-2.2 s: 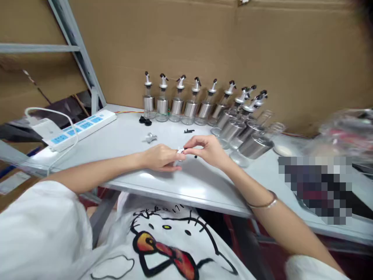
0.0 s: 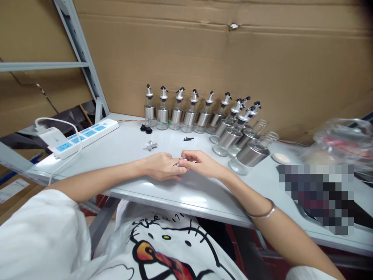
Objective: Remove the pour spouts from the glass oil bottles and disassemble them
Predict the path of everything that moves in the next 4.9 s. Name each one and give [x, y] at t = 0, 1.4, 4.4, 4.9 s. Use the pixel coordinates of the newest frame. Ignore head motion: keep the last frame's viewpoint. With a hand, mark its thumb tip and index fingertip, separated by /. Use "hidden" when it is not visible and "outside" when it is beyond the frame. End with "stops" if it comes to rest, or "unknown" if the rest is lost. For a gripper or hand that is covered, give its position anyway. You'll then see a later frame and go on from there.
silver pour spout body: [181, 161] [189, 147] [197, 153] [195, 144]
black ribbed rubber stopper: [149, 130] [162, 127] hidden [184, 169]
left hand: [181, 178]/[182, 172] [157, 128]/[156, 129] unknown
right hand: [177, 160]/[187, 168] [191, 140]/[192, 149] [199, 138]/[201, 155] [202, 136]/[201, 152]

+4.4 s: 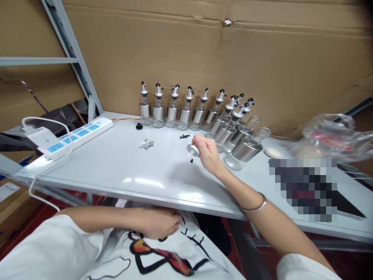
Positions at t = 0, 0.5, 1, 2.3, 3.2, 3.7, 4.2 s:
silver pour spout body: [193, 150] [191, 141] [189, 136] [178, 148] [178, 149] [180, 151] [178, 146]
black ribbed rubber stopper: hidden [181, 166] [177, 147] [172, 148] [173, 149] [175, 150] [174, 145]
right hand: [195, 135]/[197, 152] [197, 133]/[197, 149] [192, 136]/[192, 137] [184, 153]/[179, 156] [177, 149]/[179, 153] [180, 143]/[184, 160] [179, 150]/[182, 153]

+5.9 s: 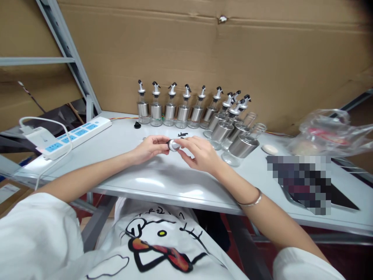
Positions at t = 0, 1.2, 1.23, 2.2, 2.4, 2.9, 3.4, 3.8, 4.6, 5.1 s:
left hand: [171, 148]/[172, 143] [171, 147]/[171, 142] [171, 147]/[171, 142] [170, 152]/[172, 149] [171, 151]/[171, 146] [172, 149]/[171, 149] [168, 146]/[164, 155] [169, 151]/[170, 151] [168, 152]/[166, 154] [170, 153]/[167, 154]
right hand: [180, 149]/[175, 145] [176, 146]/[176, 150] [177, 147]/[176, 149] [177, 147]/[179, 155] [176, 147]/[177, 153] [177, 152]/[176, 150] [174, 154]/[176, 153] [175, 154]/[177, 156] [171, 152]/[173, 157] [170, 151]/[173, 158]

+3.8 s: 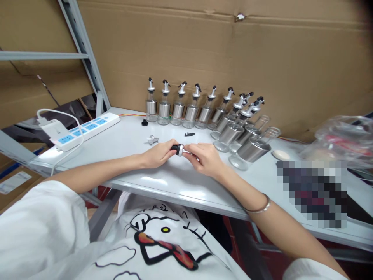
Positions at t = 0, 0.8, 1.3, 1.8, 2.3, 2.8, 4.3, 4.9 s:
left hand: [177, 150]/[177, 150] [176, 150]/[173, 152] [177, 152]/[174, 152] [176, 154]/[173, 153] [175, 154]/[172, 155] [175, 151]/[171, 152] [180, 156]/[178, 147] [179, 157]/[184, 143]
right hand: [183, 153]/[184, 155] [179, 150]/[180, 156] [178, 150]/[180, 157] [178, 152]/[179, 158] [178, 152]/[183, 160] [179, 147]/[180, 151] [180, 156]/[178, 150] [180, 158]/[177, 151]

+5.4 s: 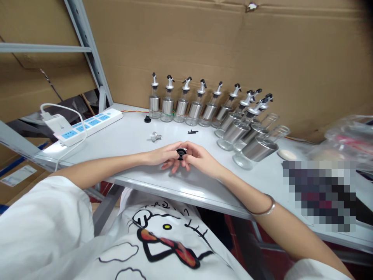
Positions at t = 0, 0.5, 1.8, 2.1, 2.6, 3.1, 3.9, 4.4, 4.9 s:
silver pour spout body: [181, 156] [182, 153] [181, 153] [185, 146] [184, 142] [185, 149] [186, 154] [188, 151] [187, 149]
black ribbed rubber stopper: [181, 152] [182, 155] [180, 156] [185, 143] [184, 144] [182, 153] [183, 159] [184, 156] [183, 155]
black plastic spout lever: [192, 132] [192, 132] [192, 132] [192, 132] [192, 132] [192, 132] [198, 144] [197, 144] [191, 142]
left hand: [182, 159]/[187, 155] [184, 160]/[187, 156] [181, 163]/[185, 155] [185, 153]/[185, 139] [184, 151]/[186, 141] [182, 157]/[188, 151] [183, 163]/[191, 156] [184, 160]/[190, 155] [183, 160]/[189, 154]
right hand: [183, 159]/[177, 152] [184, 161]/[181, 154] [181, 161]/[178, 156] [185, 147]/[187, 145] [187, 148]/[190, 145] [204, 138]/[201, 134] [203, 144]/[199, 144] [203, 145]/[202, 147] [197, 146]/[197, 146]

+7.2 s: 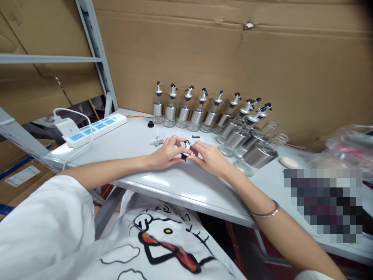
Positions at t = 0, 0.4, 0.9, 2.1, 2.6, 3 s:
right hand: [187, 157]/[192, 157] [187, 156]/[191, 154] [187, 155]/[190, 156] [187, 152]/[193, 153] [185, 154]/[190, 152] [186, 153]/[189, 149]

